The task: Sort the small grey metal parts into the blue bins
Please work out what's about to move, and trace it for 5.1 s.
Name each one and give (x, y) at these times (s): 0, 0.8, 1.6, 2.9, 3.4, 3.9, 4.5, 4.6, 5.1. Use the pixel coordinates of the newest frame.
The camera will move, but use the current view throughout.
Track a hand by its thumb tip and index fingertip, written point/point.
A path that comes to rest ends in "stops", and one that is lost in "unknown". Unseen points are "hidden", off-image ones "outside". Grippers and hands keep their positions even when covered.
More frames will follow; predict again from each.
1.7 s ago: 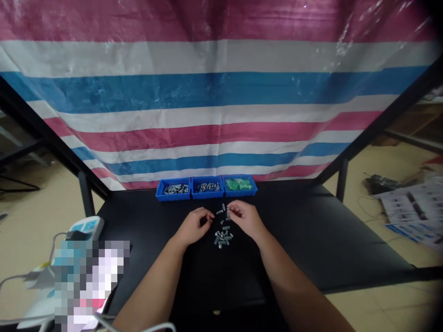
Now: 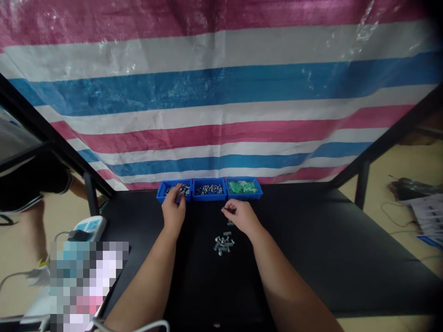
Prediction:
left hand: (183, 194)/(182, 185) (216, 238)/(220, 229) (212, 240)/(216, 236) (183, 197)/(180, 195) (217, 248)/(219, 243) (220, 255)/(226, 247) (212, 219)/(213, 220) (207, 211)/(206, 211) (176, 194)/(172, 191)
right hand: (223, 209)/(225, 211) (232, 198)/(231, 194) (229, 219)/(228, 220) (216, 212)/(214, 212) (229, 198)/(227, 191) (223, 203)/(220, 201) (226, 215)/(223, 213) (224, 221)/(219, 218) (219, 225)/(217, 224)

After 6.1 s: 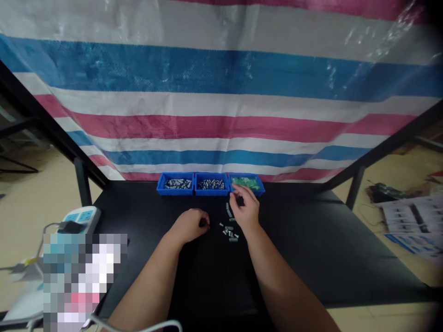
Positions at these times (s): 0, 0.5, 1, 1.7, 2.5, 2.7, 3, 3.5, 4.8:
left hand: (206, 228)/(209, 226) (204, 218)/(205, 218) (198, 198)/(195, 200) (206, 183)/(204, 182) (222, 207)/(224, 205) (223, 212)/(226, 205) (206, 200)/(207, 196) (180, 184)/(180, 181) (229, 209)/(233, 205)
right hand: (233, 194)/(232, 184) (220, 223)/(218, 217) (223, 222)/(222, 222) (233, 210)/(232, 210) (223, 210)/(221, 207) (220, 211)/(219, 209) (223, 204)/(220, 203) (236, 196)/(233, 195) (236, 199)/(234, 200)

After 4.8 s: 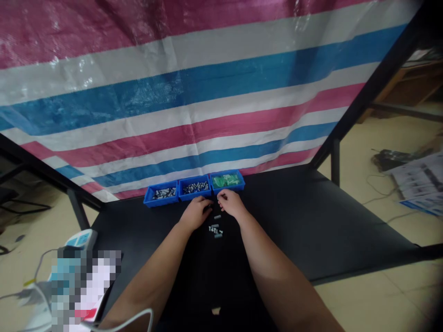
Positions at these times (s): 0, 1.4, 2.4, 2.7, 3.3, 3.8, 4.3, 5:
left hand: (211, 208)/(215, 203) (199, 224)/(204, 223) (190, 208)/(190, 209) (174, 194)/(173, 191) (193, 205)/(195, 193) (202, 211)/(202, 212) (168, 197)/(166, 195) (201, 212)/(201, 212)
right hand: (218, 197)/(217, 198) (212, 196)/(211, 195) (214, 224)/(212, 225) (217, 226)/(212, 225) (213, 213)/(211, 213) (204, 216)/(203, 213) (211, 235)/(212, 229) (201, 215)/(201, 214)

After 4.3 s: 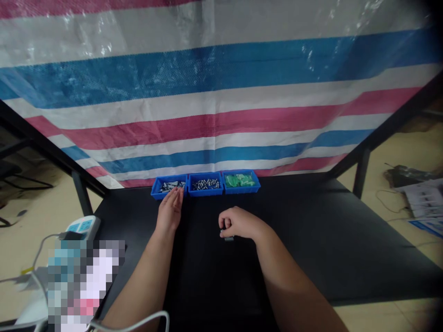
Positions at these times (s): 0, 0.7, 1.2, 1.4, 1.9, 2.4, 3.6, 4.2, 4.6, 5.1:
left hand: (178, 191)/(176, 188) (214, 212)/(213, 211) (205, 197)/(200, 184) (205, 203)/(205, 196) (224, 220)/(225, 212) (177, 190)/(173, 187) (194, 196)/(192, 195) (203, 211)/(206, 209) (217, 247)/(219, 241) (203, 191)/(206, 183)
right hand: (223, 237)/(223, 231) (213, 215)/(213, 214) (228, 216)/(230, 214) (230, 220)/(229, 216) (225, 216)/(224, 213) (228, 231)/(230, 225) (221, 216)/(222, 210) (224, 234)/(222, 222) (224, 222)/(223, 220) (226, 215)/(225, 214)

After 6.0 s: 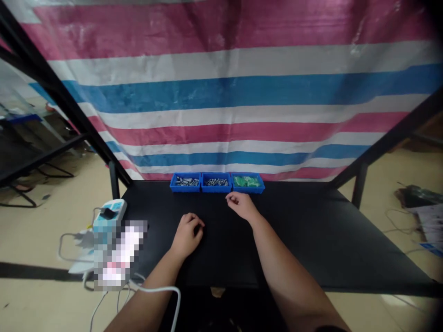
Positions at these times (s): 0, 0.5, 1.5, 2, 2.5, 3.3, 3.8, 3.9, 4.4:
blue bin of grey metal sleeves: (186, 183) (186, 183) (186, 183) (185, 183) (180, 197) (217, 212) (217, 208) stops
left hand: (200, 228)/(205, 227) (198, 231)/(202, 230) (197, 222)/(194, 211) (182, 185)/(178, 183) (178, 201)/(170, 203) (205, 217)/(200, 203) (207, 216)/(197, 198) (208, 218)/(198, 199) (210, 220)/(201, 200)
right hand: (228, 201)/(226, 200) (222, 174)/(222, 172) (223, 202)/(224, 187) (224, 201)/(224, 193) (218, 206)/(218, 194) (222, 226)/(232, 197) (222, 223)/(235, 196) (222, 222)/(235, 196) (219, 221)/(234, 200)

